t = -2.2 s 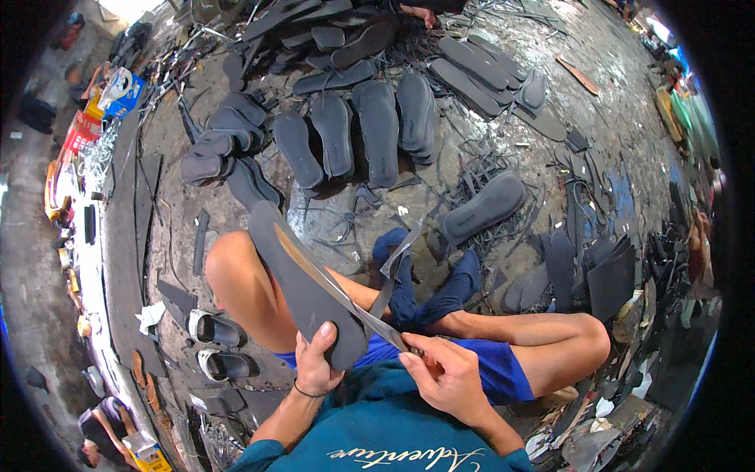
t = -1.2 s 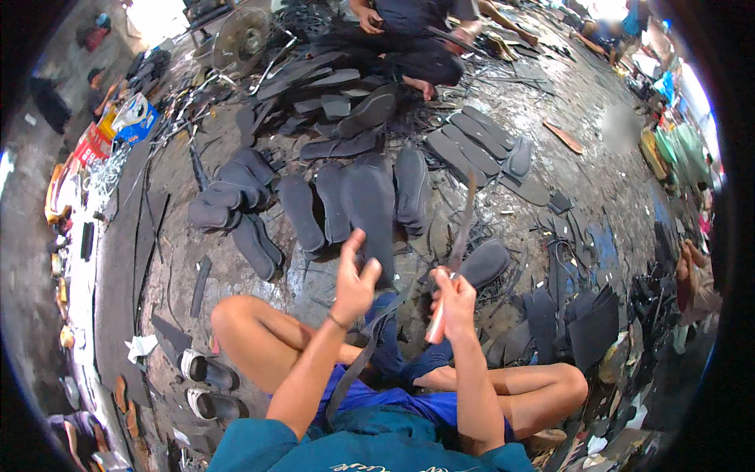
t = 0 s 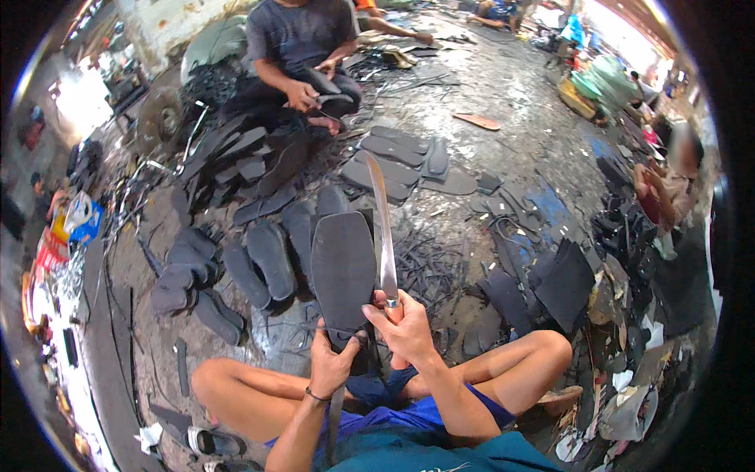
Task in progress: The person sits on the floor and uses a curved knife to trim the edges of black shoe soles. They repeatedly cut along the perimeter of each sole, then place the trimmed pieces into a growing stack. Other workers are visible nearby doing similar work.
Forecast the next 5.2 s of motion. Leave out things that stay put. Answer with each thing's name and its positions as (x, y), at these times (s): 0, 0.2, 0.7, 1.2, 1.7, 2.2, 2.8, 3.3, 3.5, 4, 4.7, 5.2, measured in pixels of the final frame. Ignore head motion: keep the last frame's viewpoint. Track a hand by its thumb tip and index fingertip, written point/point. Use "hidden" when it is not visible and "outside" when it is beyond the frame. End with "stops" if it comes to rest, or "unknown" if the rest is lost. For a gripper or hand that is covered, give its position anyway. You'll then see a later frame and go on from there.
curved knife with wooden handle: (387, 254) (385, 280) (384, 289) (338, 307) (328, 397) (292, 336) (365, 343) (356, 355) (351, 353) (366, 385) (309, 389) (310, 357)
black shoe sole: (343, 274) (271, 296) (261, 324) (257, 386) (259, 399) (259, 383) (266, 312) (275, 327) (284, 339) (263, 351) (264, 379) (277, 395)
left hand: (358, 334)/(344, 314) (318, 341)/(301, 329) (319, 370)/(296, 350) (237, 334)/(240, 329) (238, 358)/(251, 352) (275, 368)/(274, 347) (292, 318)/(296, 306) (301, 342)/(309, 332) (307, 359)/(320, 347) (282, 381)/(299, 366) (304, 425)/(301, 402) (253, 353)/(262, 346)
right hand: (366, 308)/(376, 301) (371, 338)/(380, 330) (383, 337)/(396, 319) (380, 367)/(383, 346) (376, 421)/(376, 403) (357, 360)/(352, 343) (401, 386)/(408, 369) (394, 397)/(401, 379) (391, 394)/(396, 375) (416, 417)/(416, 399) (357, 412)/(355, 396) (344, 421)/(341, 405)

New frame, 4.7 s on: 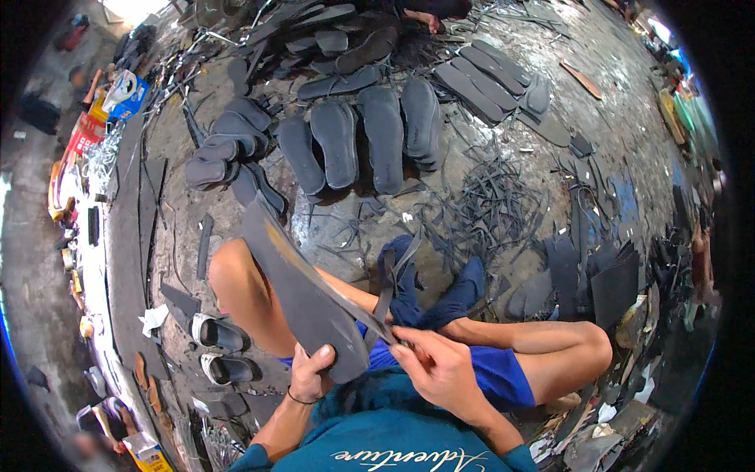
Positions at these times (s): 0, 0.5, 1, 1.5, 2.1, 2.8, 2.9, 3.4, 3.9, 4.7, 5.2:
curved knife with wooden handle: (348, 307) (361, 267) (381, 365) (358, 343) (362, 207) (362, 344) (366, 346) (328, 328) (366, 240) (371, 359) (352, 344)
black shoe sole: (304, 293) (337, 318) (325, 336) (335, 349) (298, 316) (315, 377) (320, 381) (323, 385) (297, 297) (294, 287) (296, 297)
left hand: (328, 348)/(330, 316) (292, 248)/(305, 240) (267, 244)/(300, 257) (281, 261)/(312, 279) (234, 243)/(277, 255) (306, 334)/(318, 322) (322, 339)/(336, 327) (366, 379)/(370, 344) (301, 301)/(335, 270) (312, 328)/(329, 316) (305, 335)/(325, 331)
right hand: (396, 349)/(400, 329) (378, 358)/(379, 336) (439, 400)/(441, 374) (409, 377)/(413, 353) (407, 285)/(415, 259) (435, 378)/(439, 351) (444, 383)/(446, 353) (420, 363)/(392, 309) (418, 332)/(407, 286) (429, 403)/(436, 383) (412, 386)/(415, 364)

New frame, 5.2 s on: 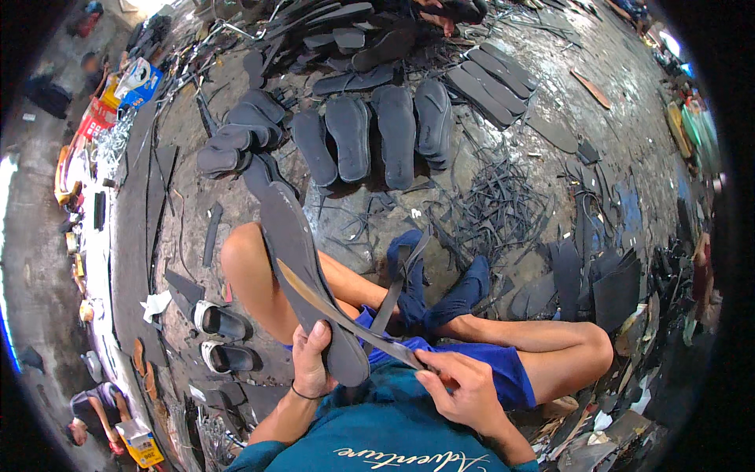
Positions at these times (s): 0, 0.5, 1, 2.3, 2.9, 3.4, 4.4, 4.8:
curved knife with wooden handle: (360, 332) (335, 203) (480, 181) (528, 247) (534, 242) (502, 246) (495, 243) hidden
black shoe sole: (307, 283) (316, 279) (420, 216) (353, 134) stops
black shoe sole: (478, 97) (478, 97) (478, 97) (479, 102) (497, 149) (491, 170) (495, 181) (496, 181)
black shoe sole: (493, 87) (493, 87) (493, 87) (499, 93) (531, 159) (526, 181) (526, 189) (527, 190)
left hand: (314, 319)/(333, 318) (341, 331)/(346, 307) (426, 303)/(396, 234) (497, 123)/(461, 119) (490, 168)/(488, 172) (484, 185)/(484, 193) (493, 202)/(493, 207) (494, 203)/(497, 209)
right hand: (418, 377)/(421, 355) (367, 253)/(373, 236) (454, 216)/(454, 217) (506, 266)/(512, 265) (519, 280)/(525, 274) (493, 294)/(504, 288) (491, 251)/(498, 257) (478, 251)/(486, 237)

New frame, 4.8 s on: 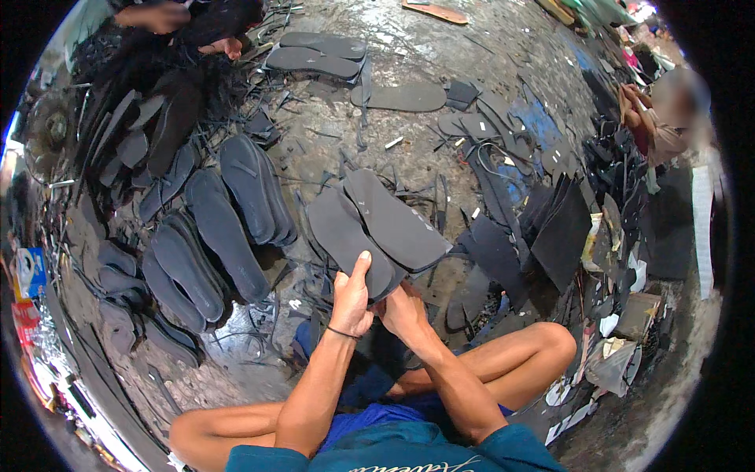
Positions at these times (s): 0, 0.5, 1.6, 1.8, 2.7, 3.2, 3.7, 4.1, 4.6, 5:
curved knife with wooden handle: hidden hidden (301, 412) (316, 456) (224, 370) (301, 449) (290, 449) (220, 442) (317, 447) outside
black shoe sole: (348, 242) (342, 243) outside outside (275, 464) outside outside outside outside outside
left hand: (365, 253)/(373, 252) (355, 257)/(364, 256) (235, 420)/(261, 413) (243, 452)/(268, 444) (321, 464)/(307, 441) (196, 453)/(193, 424) (227, 463)/(215, 434) (234, 471)/(221, 434) outside/(237, 458) outside
right hand: (378, 298)/(380, 277) (364, 246)/(366, 237) (381, 433)/(373, 419) (383, 464)/(373, 451) (274, 428)/(279, 410) (373, 457)/(366, 450) (358, 463)/(354, 452) (301, 460)/(294, 443) (390, 453)/(387, 439) (446, 471)/(437, 459)

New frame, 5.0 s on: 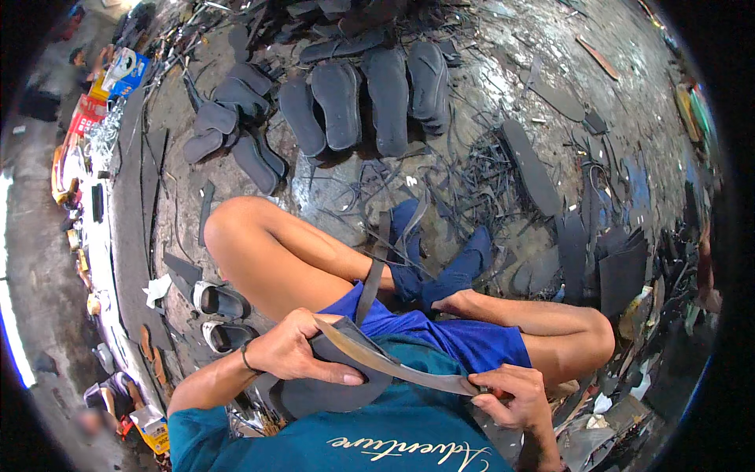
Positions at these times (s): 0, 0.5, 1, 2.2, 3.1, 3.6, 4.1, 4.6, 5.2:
curved knife with wooden handle: (401, 372) (363, 323) (439, 263) (358, 295) (327, 150) (352, 304) (346, 295) (350, 293) (314, 273)
black shoe sole: (330, 380) (364, 387) (322, 201) (293, 252) (333, 286) (296, 318) (301, 322) (316, 330) (327, 335)
left hand: (355, 385)/(369, 351) (383, 400)/(397, 366) (347, 222)/(355, 208) (302, 300)/(319, 291) (307, 231)/(312, 216) (260, 243)/(288, 242) (277, 260)/(291, 247) (301, 284)/(308, 251) (335, 293)/(325, 241)
right hand: (469, 401)/(473, 378) (424, 357)/(424, 336) (465, 332)/(478, 313) (405, 344)/(412, 324) (368, 243)/(378, 220) (403, 335)/(414, 312) (404, 330)/(416, 305) (432, 336)/(444, 303) (411, 319)/(416, 281)

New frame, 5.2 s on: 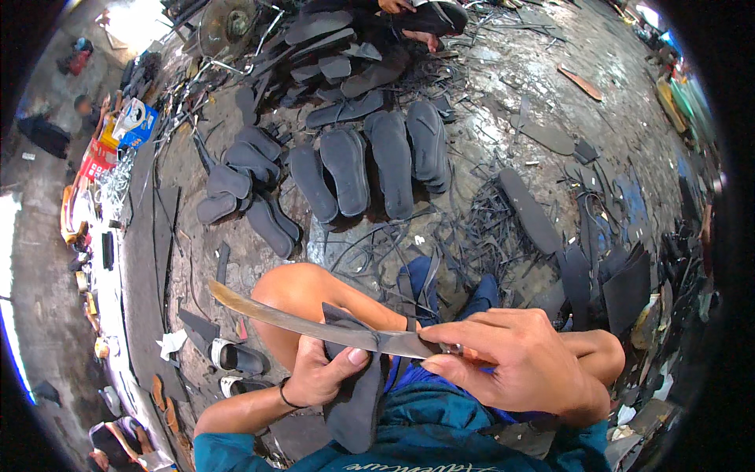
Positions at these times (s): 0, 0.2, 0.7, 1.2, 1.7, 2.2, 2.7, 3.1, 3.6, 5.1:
curved knife with wooden handle: (348, 336) (327, 333) (443, 308) (416, 338) (396, 363) (379, 359) (374, 371) (400, 281) (471, 240) hidden
black shoe sole: (355, 387) (355, 392) (328, 322) (339, 294) (329, 307) (328, 315) (325, 318) (327, 313) (374, 249) (380, 167)
left hand: (361, 350)/(347, 305) (369, 350)/(366, 317) (359, 332)/(386, 290) (342, 295)/(369, 277) (344, 334)/(359, 307) (355, 353)/(364, 334) (346, 356)/(356, 344) (356, 347)/(365, 330) (331, 259)/(405, 244) (406, 221)/(370, 194)
right hand: (432, 366)/(433, 335) (419, 358)/(402, 320) (443, 342)/(434, 292) (458, 390)/(474, 369) (452, 410)/(466, 388) (433, 407)/(442, 388) (432, 411)/(439, 391) (401, 369)/(408, 351) (441, 311)/(445, 300) (533, 235)/(563, 235)

